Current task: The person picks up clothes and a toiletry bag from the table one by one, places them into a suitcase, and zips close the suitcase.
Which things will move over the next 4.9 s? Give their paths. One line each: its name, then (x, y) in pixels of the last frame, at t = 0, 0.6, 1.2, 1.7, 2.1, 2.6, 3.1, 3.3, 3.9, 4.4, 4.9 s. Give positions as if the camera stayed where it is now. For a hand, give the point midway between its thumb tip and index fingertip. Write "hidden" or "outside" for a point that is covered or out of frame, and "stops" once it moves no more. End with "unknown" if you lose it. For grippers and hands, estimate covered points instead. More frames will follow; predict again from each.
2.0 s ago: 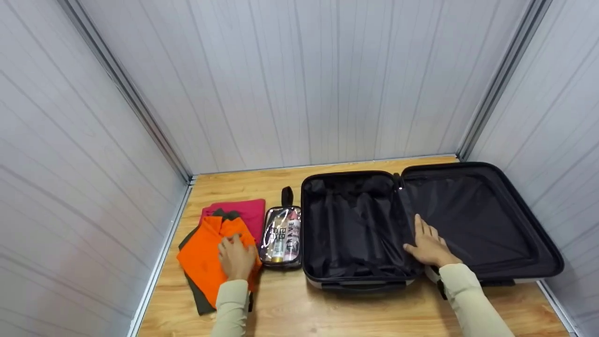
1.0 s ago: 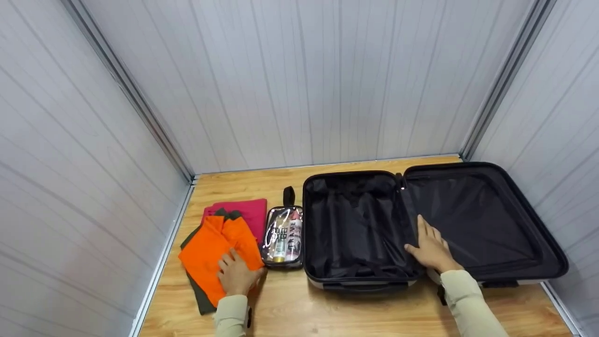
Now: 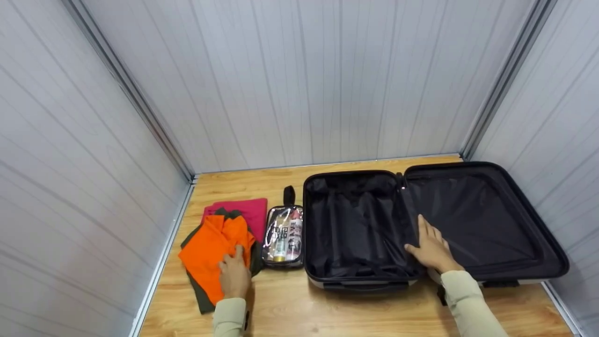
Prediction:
left hand: (239, 255) (243, 259) (244, 260) (235, 256) (231, 255) (234, 260) (233, 260) (233, 260) (230, 257) (226, 258) (221, 252)

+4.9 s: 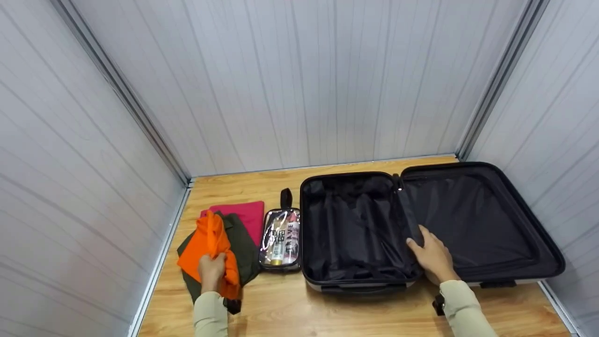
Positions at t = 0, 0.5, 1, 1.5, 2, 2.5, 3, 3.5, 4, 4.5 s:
orange folded shirt: (210, 251) (212, 248) (214, 246) (214, 244) (214, 241) (215, 238) (218, 234) (221, 231) (225, 228) (231, 225)
left hand: (217, 257) (217, 249) (215, 247) (212, 243) (210, 238) (211, 234) (213, 229) (217, 228) (222, 225) (227, 222)

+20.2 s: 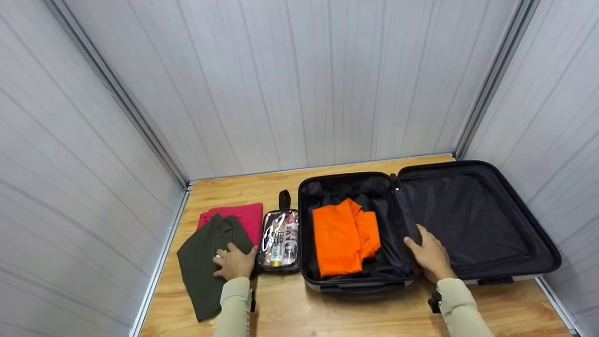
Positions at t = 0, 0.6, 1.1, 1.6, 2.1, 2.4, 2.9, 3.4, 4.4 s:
left hand: (240, 245) (240, 244) (240, 248) (232, 245) (234, 251) (232, 249) (225, 249) (224, 250) (217, 250)

